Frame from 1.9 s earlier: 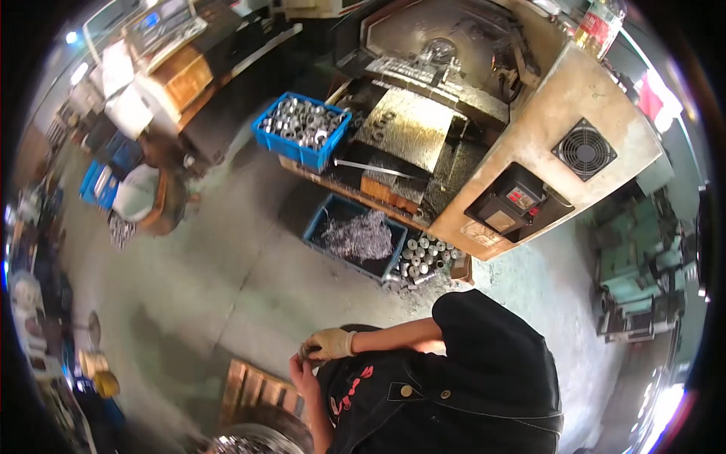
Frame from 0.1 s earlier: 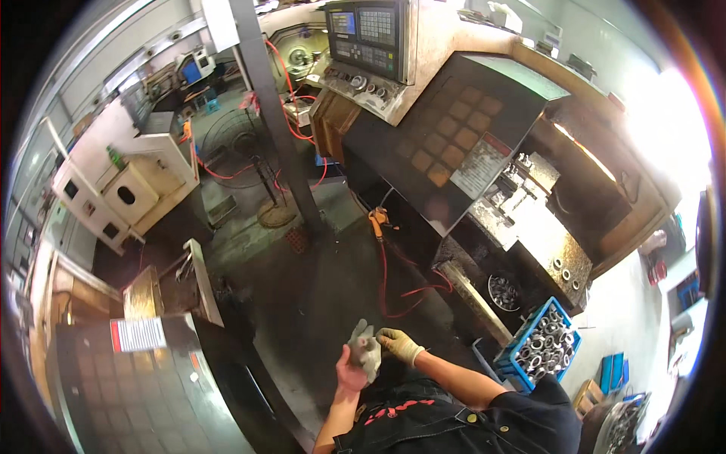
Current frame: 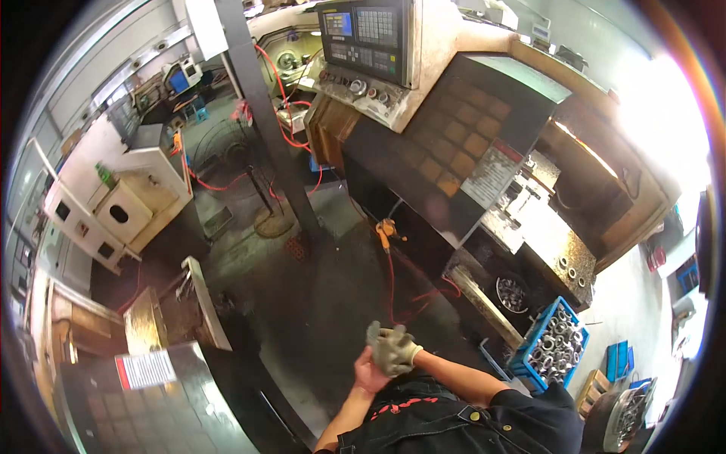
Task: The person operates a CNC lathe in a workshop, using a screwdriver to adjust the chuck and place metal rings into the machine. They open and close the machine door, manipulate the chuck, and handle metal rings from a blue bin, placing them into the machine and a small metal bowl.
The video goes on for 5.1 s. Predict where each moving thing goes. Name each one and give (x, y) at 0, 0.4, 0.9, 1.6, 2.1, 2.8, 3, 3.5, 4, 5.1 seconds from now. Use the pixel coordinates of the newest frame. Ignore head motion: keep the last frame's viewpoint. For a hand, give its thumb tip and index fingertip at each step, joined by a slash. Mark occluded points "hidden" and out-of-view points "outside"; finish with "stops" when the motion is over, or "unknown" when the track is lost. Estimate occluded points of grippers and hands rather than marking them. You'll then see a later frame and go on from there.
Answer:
left hand: (362, 347)/(385, 335) (331, 277)/(353, 273) (327, 234)/(342, 248) (325, 176)/(342, 186) (334, 196)/(350, 204) (365, 227)/(376, 229) (365, 224)/(371, 226) (344, 215)/(355, 224) (345, 210)/(356, 215) (350, 150)/(356, 146)
right hand: (380, 347)/(376, 343) (343, 274)/(339, 272) (348, 211)/(346, 215) (353, 172)/(350, 177) (342, 180)/(341, 183) (351, 235)/(360, 237) (366, 236)/(371, 241) (339, 241)/(346, 247) (328, 233)/(334, 237) (319, 190)/(327, 197)

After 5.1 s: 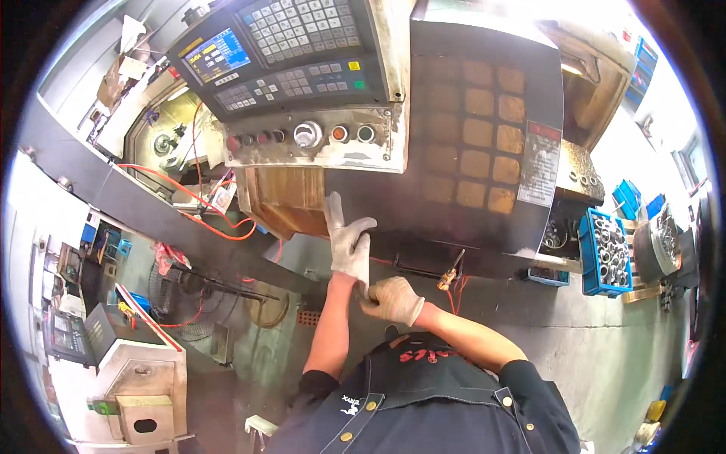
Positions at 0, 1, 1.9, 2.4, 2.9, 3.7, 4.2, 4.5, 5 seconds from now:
dark sliding lathe door with brown grid window: (471, 136) (457, 138) (461, 122) (456, 122) (461, 124) (456, 134) (454, 133) (460, 130) (459, 129)
left hand: (365, 235)/(370, 225) (304, 125)/(293, 93) (263, 137)/(249, 105) (261, 133)/(246, 109) (292, 152)/(280, 133) (342, 185)/(338, 164) (370, 236)/(349, 219) (374, 268)/(358, 262) (384, 272)/(377, 266)
right hand: (365, 303)/(376, 300) (530, 246)/(531, 238) (484, 252)/(480, 237) (480, 256)/(477, 241) (488, 252)/(481, 239) (488, 251)/(485, 243) (483, 253)/(482, 243) (481, 254)/(481, 243) (485, 248)/(485, 239)

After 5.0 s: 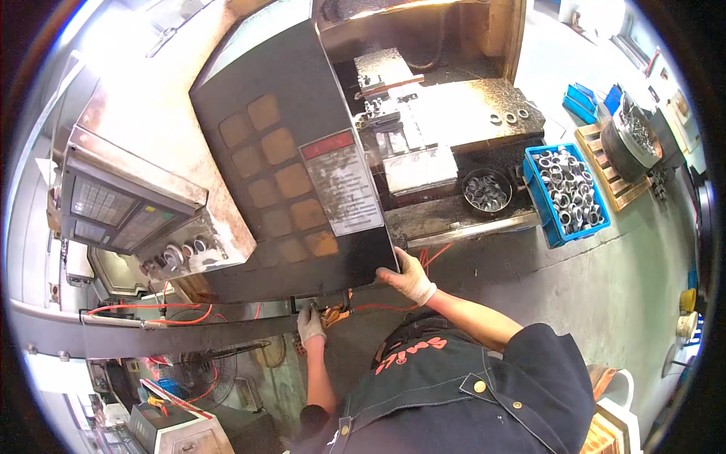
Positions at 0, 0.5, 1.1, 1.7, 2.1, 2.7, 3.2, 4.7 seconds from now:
orange air blow gun: (332, 316) (326, 312) (432, 192) (385, 137) (366, 129) (367, 127) (432, 214) (342, 302)
left hand: (312, 310)/(307, 305) (332, 315)/(324, 315) (426, 226)/(396, 213) (382, 157)/(375, 158) (361, 149)/(355, 149) (359, 145)/(354, 144) (420, 242)/(407, 230) (348, 325)/(332, 329)
right hand: (379, 271)/(382, 257) (379, 275)/(380, 258) (423, 265)/(415, 230) (457, 235)/(450, 218) (471, 239)/(466, 228) (480, 241)/(475, 229) (451, 243)/(441, 233) (322, 133)/(323, 135)

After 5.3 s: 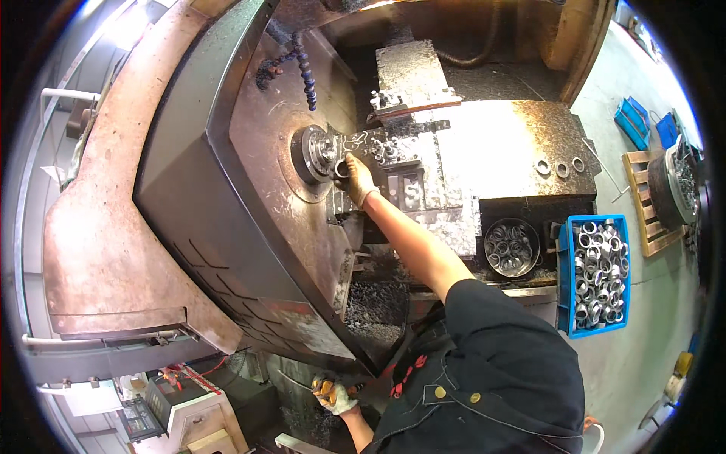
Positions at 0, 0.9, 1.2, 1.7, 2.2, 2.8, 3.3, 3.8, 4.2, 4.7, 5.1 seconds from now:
orange air blow gun: (324, 390) (391, 370) (394, 349) (391, 353) (400, 354) (397, 372) (399, 337) (378, 307) (355, 288) (335, 212) (324, 202)
dark sliding lathe door with brown grid window: (221, 284) (221, 284) (221, 284) (221, 284) (221, 284) (221, 284) (221, 284) (221, 284) (224, 308) (181, 251) (181, 251)
machined metal ring: (341, 169) (473, 324) (518, 325) (510, 302) (454, 311) (418, 309) (549, 264) hidden hidden hidden hidden
metal ring blank: hidden hidden hidden hidden hidden hidden hidden (606, 236) (609, 235) (408, 256) (357, 200)
left hand: (337, 380)/(322, 378) (404, 366)/(397, 359) (399, 345)/(396, 335) (397, 348)/(393, 340) (410, 348)/(401, 337) (389, 363)/(396, 355) (412, 332)/(402, 322) (372, 299)/(374, 294) (362, 289)/(356, 281) (341, 221)/(334, 216) (325, 213)/(319, 206)
right hand: (347, 153)/(341, 158) (469, 289)/(457, 299) (519, 297)/(510, 299) (511, 279)/(505, 281) (462, 284)/(457, 285) (424, 291)/(424, 290) (517, 259)/(511, 256) (599, 239)/(607, 238) (608, 240)/(607, 235) (418, 250)/(409, 248) (356, 201)/(352, 200)

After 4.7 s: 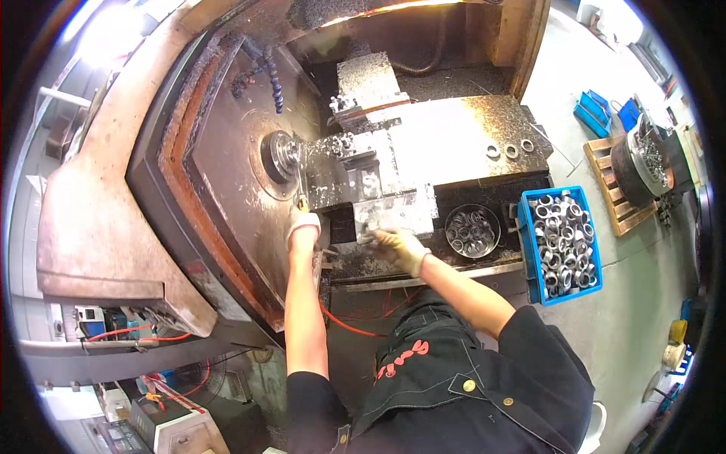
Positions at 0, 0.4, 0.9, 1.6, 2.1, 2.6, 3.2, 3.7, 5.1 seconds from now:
orange air blow gun: (302, 205) (291, 196) (295, 201) (322, 323) (302, 348) (200, 360) (192, 350) (196, 331) (335, 387)
dark sliding lathe door with brown grid window: (170, 244) (170, 244) (170, 244) (170, 244) (170, 244) (170, 244) (170, 244) (170, 244) (238, 263)
machined metal ring: hidden hidden hidden hidden hidden hidden hidden (326, 133) (372, 316)
metal ring blank: (370, 236) (321, 192) (308, 168) (300, 151) (302, 150) (303, 147) (305, 150) (306, 140) hidden
left hand: (307, 213)/(301, 210) (292, 205)/(287, 201) (299, 210)/(291, 205) (332, 316)/(321, 309) (312, 334)/(300, 329) (204, 356)/(190, 346) (180, 345)/(180, 337) (186, 332)/(175, 319) (346, 383)/(331, 382)
right hand: (378, 229)/(371, 231) (320, 193)/(316, 194) (305, 167)/(304, 170) (298, 158)/(302, 155) (302, 152)/(306, 149) (305, 145)/(307, 147) (305, 152)/(307, 147) (306, 147)/(310, 149) (365, 334)/(372, 301)

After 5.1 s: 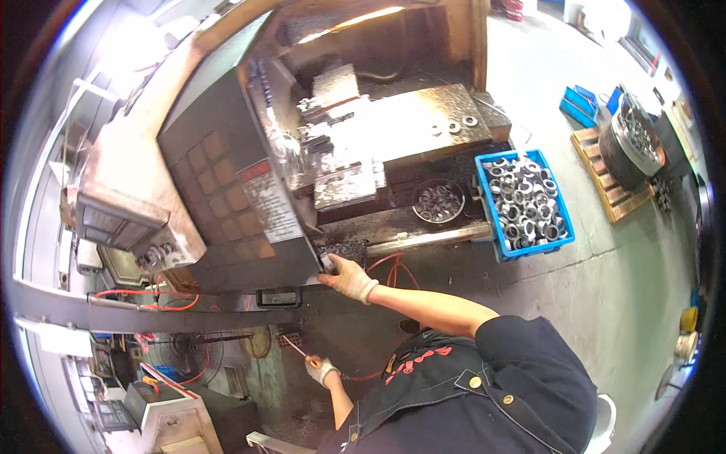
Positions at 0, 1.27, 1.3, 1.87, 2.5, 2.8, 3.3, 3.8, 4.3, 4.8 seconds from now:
orange air blow gun: (313, 362) (371, 401) (368, 402) (317, 367) (337, 306) (346, 297) (362, 295) (353, 353) (325, 432) outside
dark sliding lathe door with brown grid window: (218, 193) (266, 212) (266, 212) (266, 197) (275, 180) (275, 180) (275, 180) (275, 180) hidden hidden
machined metal ring: (328, 263) (423, 239) (424, 238) (436, 253) (448, 267) (435, 356) (377, 408) (331, 445) outside outside
left hand: (323, 358)/(309, 357) (377, 405)/(366, 403) (374, 404)/(363, 401) (319, 362)/(313, 355) (342, 306)/(350, 302) (355, 303)/(359, 301) (366, 299)/(372, 296) (358, 360)/(366, 364) (324, 433)/(325, 441) outside
right hand: (320, 278)/(330, 253) (408, 250)/(416, 246) (410, 248)/(418, 245) (437, 226)/(434, 218) (452, 275)/(442, 264) (438, 370)/(435, 357) (375, 413)/(380, 413) (329, 446)/(335, 447) outside outside

